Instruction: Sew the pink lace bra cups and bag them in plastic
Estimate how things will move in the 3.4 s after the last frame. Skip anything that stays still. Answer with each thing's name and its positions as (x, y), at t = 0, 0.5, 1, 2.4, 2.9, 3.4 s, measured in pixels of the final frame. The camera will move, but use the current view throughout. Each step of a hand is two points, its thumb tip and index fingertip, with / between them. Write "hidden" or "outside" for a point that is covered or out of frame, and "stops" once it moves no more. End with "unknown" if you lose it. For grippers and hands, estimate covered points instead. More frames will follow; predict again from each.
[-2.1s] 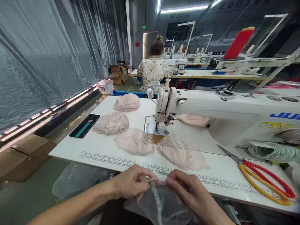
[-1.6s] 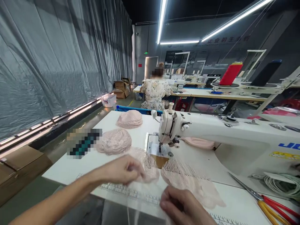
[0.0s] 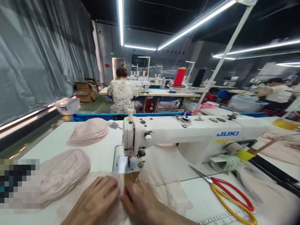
pink lace bra cup: (110, 197) (101, 181) stops
sheer mesh cup lining: (117, 200) hidden hidden hidden (91, 200) (91, 200)
sheer mesh cup lining: hidden hidden hidden (170, 147) (235, 205) outside
right hand: (126, 197)/(127, 198) (158, 138)/(158, 133) (158, 141)/(158, 137) (179, 147)/(176, 149) unknown

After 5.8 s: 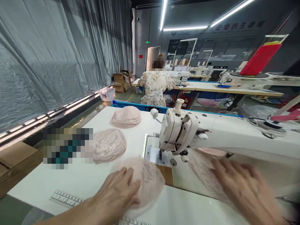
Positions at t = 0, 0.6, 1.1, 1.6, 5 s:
pink lace bra cup: (142, 181) (140, 195) (143, 193) (146, 191) (144, 150)
pink lace bra cup: (209, 172) (221, 176) stops
left hand: (131, 194)/(134, 190) (155, 168)/(156, 172) (157, 167)/(155, 171) (158, 167)/(156, 171) (161, 164)/(157, 169)
right hand: (208, 173)/(200, 166) (163, 185)/(162, 170) unknown

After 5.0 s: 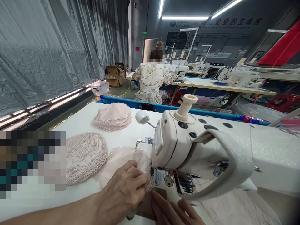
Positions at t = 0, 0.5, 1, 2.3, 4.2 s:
pink lace bra cup: (129, 164) (130, 155) (132, 184) (134, 183) (132, 184)
left hand: (150, 187)/(144, 194) (147, 174)/(146, 173) outside/(142, 203) (143, 183)/(142, 194) outside/(158, 203)

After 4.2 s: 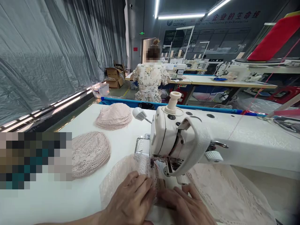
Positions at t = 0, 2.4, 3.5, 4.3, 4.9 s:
pink lace bra cup: (134, 175) (136, 210) (148, 224) (141, 203) (148, 186)
left hand: (165, 224)/(157, 190) outside (150, 202)/(141, 203) (143, 168)/(135, 175) (141, 163)/(144, 172)

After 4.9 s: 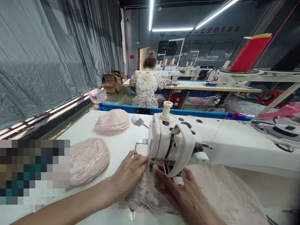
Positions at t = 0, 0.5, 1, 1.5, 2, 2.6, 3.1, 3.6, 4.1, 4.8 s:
pink lace bra cup: (148, 191) (149, 181) (150, 180) (149, 179) (148, 182) (148, 181) (144, 164) (144, 162) (145, 161) (141, 162)
left hand: (140, 168)/(143, 177) outside/(155, 210) (158, 215)/(159, 202) (151, 196)/(149, 205) (147, 203)/(147, 215) (150, 200)/(150, 207) (150, 183)/(151, 182) (149, 180)/(152, 182) (149, 182)/(152, 183) (147, 181)/(149, 182)
right hand: (163, 186)/(155, 172) (167, 210)/(159, 217) (164, 198)/(162, 211) (159, 205)/(154, 205) (161, 214)/(155, 222) outside/(156, 215) (155, 199)/(154, 172) (165, 190)/(164, 185) (165, 189)/(168, 197) (163, 193)/(153, 184)

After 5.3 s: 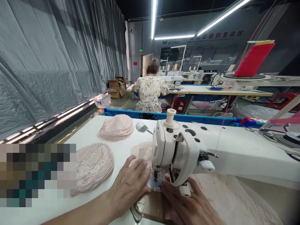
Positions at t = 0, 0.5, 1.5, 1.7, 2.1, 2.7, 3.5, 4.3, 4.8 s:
pink lace bra cup: (142, 156) (127, 192) hidden hidden hidden hidden hidden outside (129, 204)
left hand: (150, 184)/(150, 172) outside/(136, 215) unknown
right hand: (165, 203)/(160, 189) outside unknown

